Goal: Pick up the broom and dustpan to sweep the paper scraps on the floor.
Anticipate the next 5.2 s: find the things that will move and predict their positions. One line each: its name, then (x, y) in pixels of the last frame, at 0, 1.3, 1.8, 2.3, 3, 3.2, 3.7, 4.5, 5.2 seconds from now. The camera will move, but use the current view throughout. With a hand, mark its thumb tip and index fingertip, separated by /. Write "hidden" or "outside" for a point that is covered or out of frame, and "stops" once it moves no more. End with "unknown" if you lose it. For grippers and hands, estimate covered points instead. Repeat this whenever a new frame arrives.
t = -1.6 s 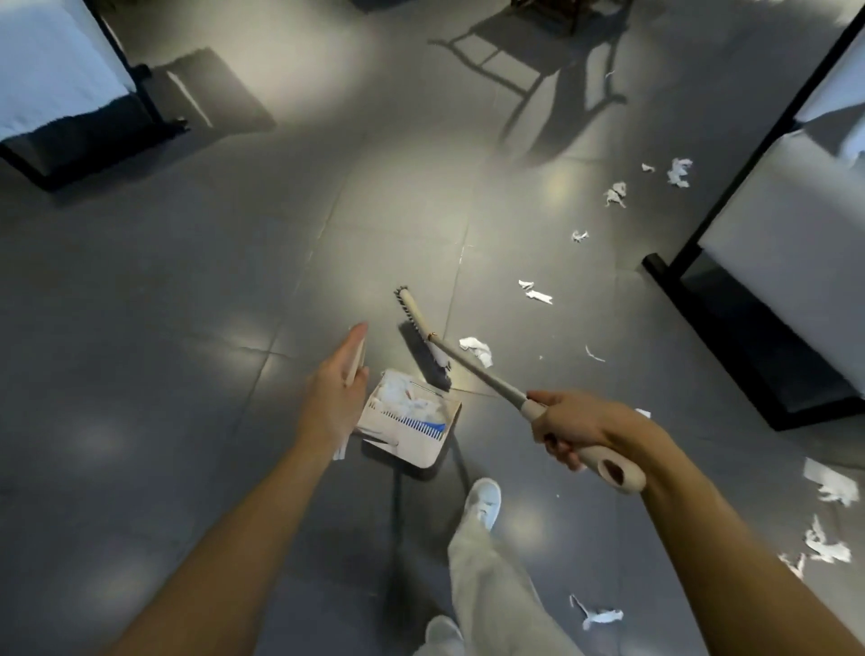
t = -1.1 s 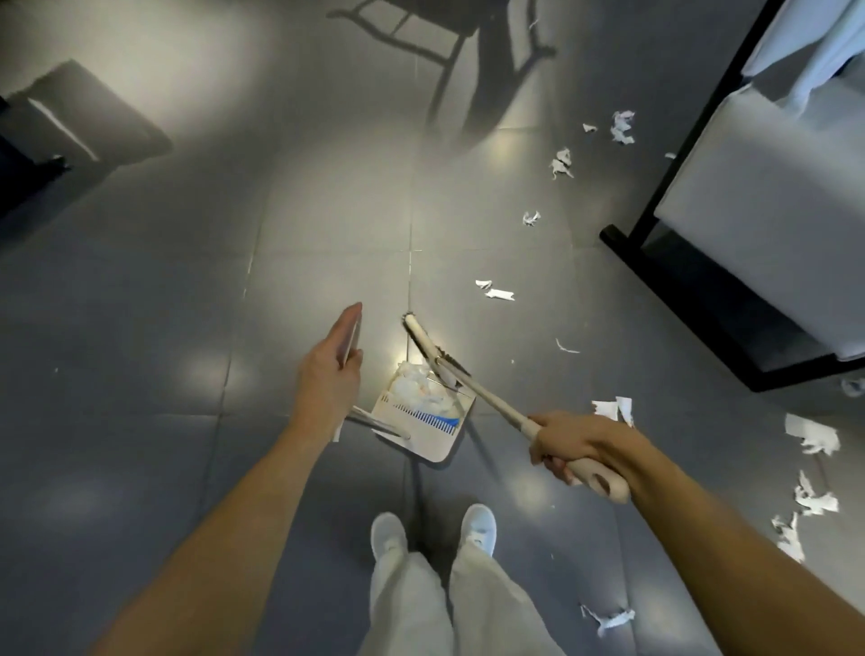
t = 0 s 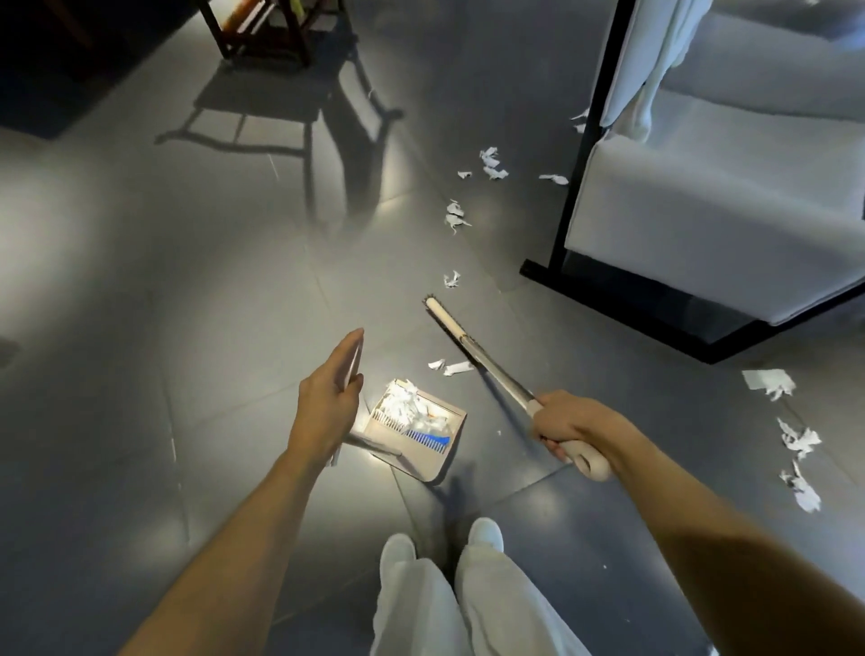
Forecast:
broom with white grip: (493, 369) (675, 500) (551, 464) (544, 484) outside outside outside (707, 633) (595, 525)
long-handled beige dustpan: (414, 431) (486, 444) (524, 433) (520, 438) outside outside outside (584, 550) (569, 488)
bunch of white and blue scraps: (411, 413) (501, 428) (528, 423) (521, 418) outside outside outside (596, 539) (573, 465)
folded white paper scrap: (620, 444) (620, 444) (505, 389) hidden hidden hidden hidden hidden hidden
left hand: (356, 373)/(356, 327) (467, 362)/(496, 331) (514, 344)/(538, 311) (510, 373)/(550, 342) (690, 587)/(774, 589) (726, 608)/(815, 607) (735, 626)/(823, 631) (596, 447)/(645, 422) (527, 378)/(553, 337)
right hand: (538, 432)/(532, 427) (661, 585)/(653, 582) (574, 563)/(560, 537) (538, 584)/(534, 554) outside outside outside outside (579, 619)/(567, 596)

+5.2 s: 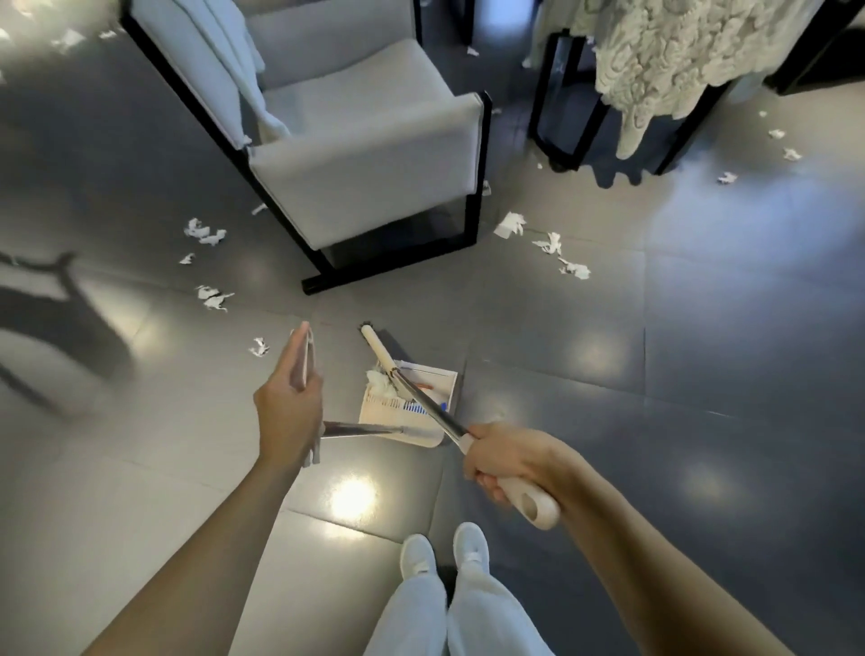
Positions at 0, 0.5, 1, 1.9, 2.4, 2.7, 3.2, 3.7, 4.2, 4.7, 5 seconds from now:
broom with white grip: (432, 408) (154, 270) outside outside outside outside outside outside outside outside outside
long-handled beige dustpan: (408, 404) (104, 270) outside outside outside outside outside outside outside outside outside
bunch of white and blue scraps: (397, 388) (73, 261) outside outside outside outside outside outside outside outside outside
left hand: (316, 367)/(303, 325) outside outside outside outside outside outside outside outside outside outside
right hand: (467, 470)/(458, 466) (222, 317)/(207, 304) outside outside outside outside outside outside outside outside outside

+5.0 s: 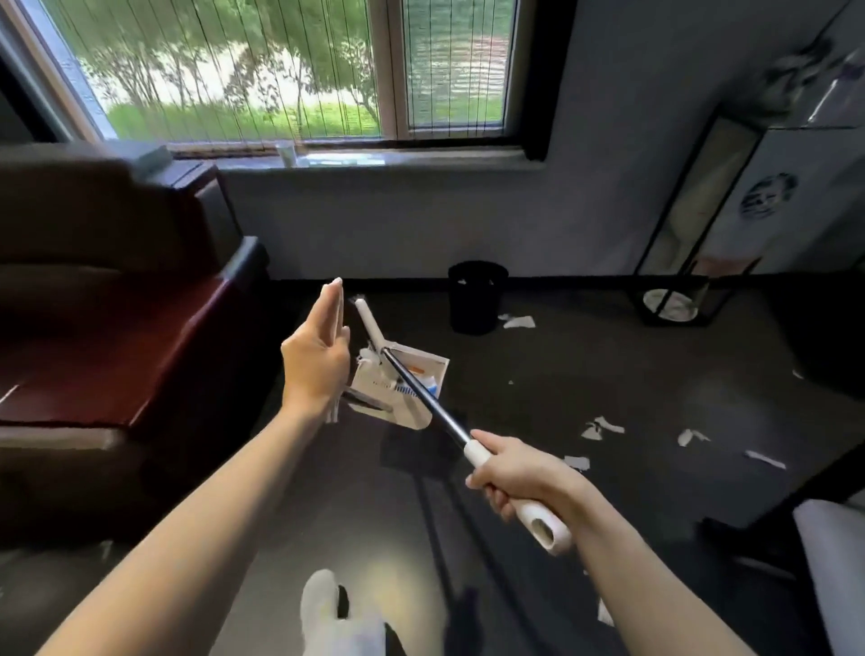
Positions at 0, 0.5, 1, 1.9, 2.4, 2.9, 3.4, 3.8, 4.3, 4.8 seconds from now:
broom with white grip: (430, 400) (391, 243) (435, 198) (471, 206) (488, 208) (483, 220) stops
long-handled beige dustpan: (399, 385) (365, 221) (416, 171) (439, 158) (445, 167) (454, 182) (457, 187) (457, 173) (469, 188) (463, 150)
bunch of white and blue scraps: (385, 369) (358, 208) (396, 186) (447, 156) (453, 173) (461, 191) (462, 198) (461, 192) (478, 273) (478, 273)
left hand: (345, 333)/(333, 286) (344, 186)/(349, 148) (409, 159)/(416, 126) (458, 202)/(448, 203) (459, 221)/(454, 221) (440, 256)/(438, 251) (444, 266)/(443, 262) (444, 252)/(445, 248) (444, 265)/(445, 260) (435, 236)/(436, 230)
right hand: (472, 480)/(464, 428) (398, 288)/(412, 268) (435, 225)/(449, 214) (468, 232)/(482, 229) (481, 239)/(497, 235) (475, 247)/(492, 245) stops

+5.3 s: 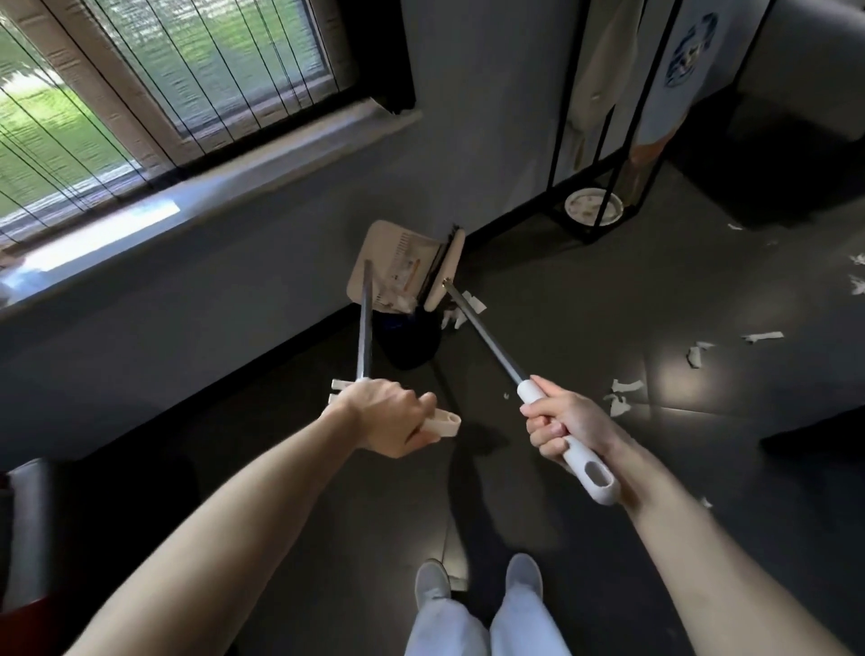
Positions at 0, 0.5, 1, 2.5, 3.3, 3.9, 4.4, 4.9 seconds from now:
broom with white grip: (489, 341) (484, 343) (480, 327) outside hidden hidden hidden hidden
long-handled beige dustpan: (393, 268) (382, 283) (349, 266) outside hidden hidden hidden hidden
left hand: (439, 429)/(423, 402) (438, 468)/(418, 444) (410, 379)/(387, 358) outside unknown
right hand: (518, 411)/(520, 371) (520, 417)/(520, 376) (520, 403)/(521, 359) outside unknown

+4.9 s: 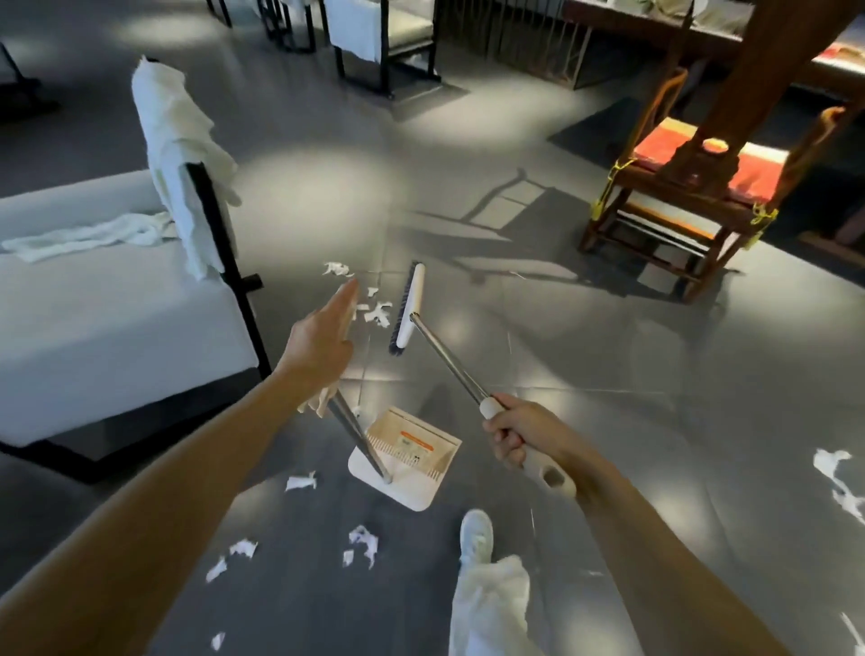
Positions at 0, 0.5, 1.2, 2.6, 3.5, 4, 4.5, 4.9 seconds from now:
broom with white grip: (453, 363) (422, 144) (356, 46) (68, 42) outside outside outside outside
long-handled beige dustpan: (404, 459) (412, 201) (358, 85) (111, 53) outside outside outside outside
left hand: (336, 340)/(351, 273) (354, 143)/(347, 100) (311, 46)/(296, 24) (65, 46)/(34, 35) outside outside outside outside
right hand: (485, 433)/(476, 411) (448, 174)/(443, 161) (376, 62)/(369, 56) (97, 39)/(81, 47) outside outside outside outside

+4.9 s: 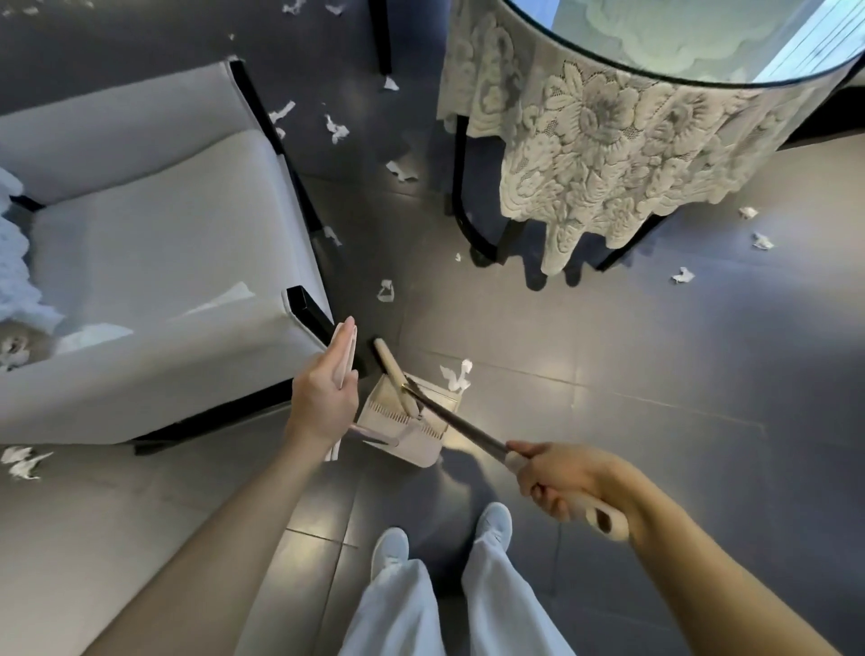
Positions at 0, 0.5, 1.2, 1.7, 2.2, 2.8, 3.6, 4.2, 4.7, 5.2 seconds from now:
broom with white grip: (462, 426) (498, 412) (477, 490) (468, 284) (468, 262) (512, 184) (428, 141) (377, 135) (441, 152) (590, 247)
long-handled beige dustpan: (407, 419) (400, 444) (392, 461) (411, 352) (434, 268) (430, 209) (386, 168) (350, 134) (376, 171) (510, 247)
left hand: (348, 373)/(344, 320) (357, 404)/(362, 348) (371, 393)/(378, 338) (359, 316)/(347, 267) (366, 241)/(346, 201) (386, 180)/(372, 131) (336, 148)/(314, 108) (298, 127)/(268, 90) (338, 146)/(320, 99) (484, 202)/(491, 155)
right hand: (523, 486)/(498, 456) (543, 503)/(531, 444) (558, 594)/(526, 515) (516, 339)/(496, 324) (540, 280)/(508, 280) (576, 227)/(545, 206) (483, 162)/(460, 156) (423, 153)/(409, 152) (509, 176)/(479, 164) (646, 315)/(623, 281)

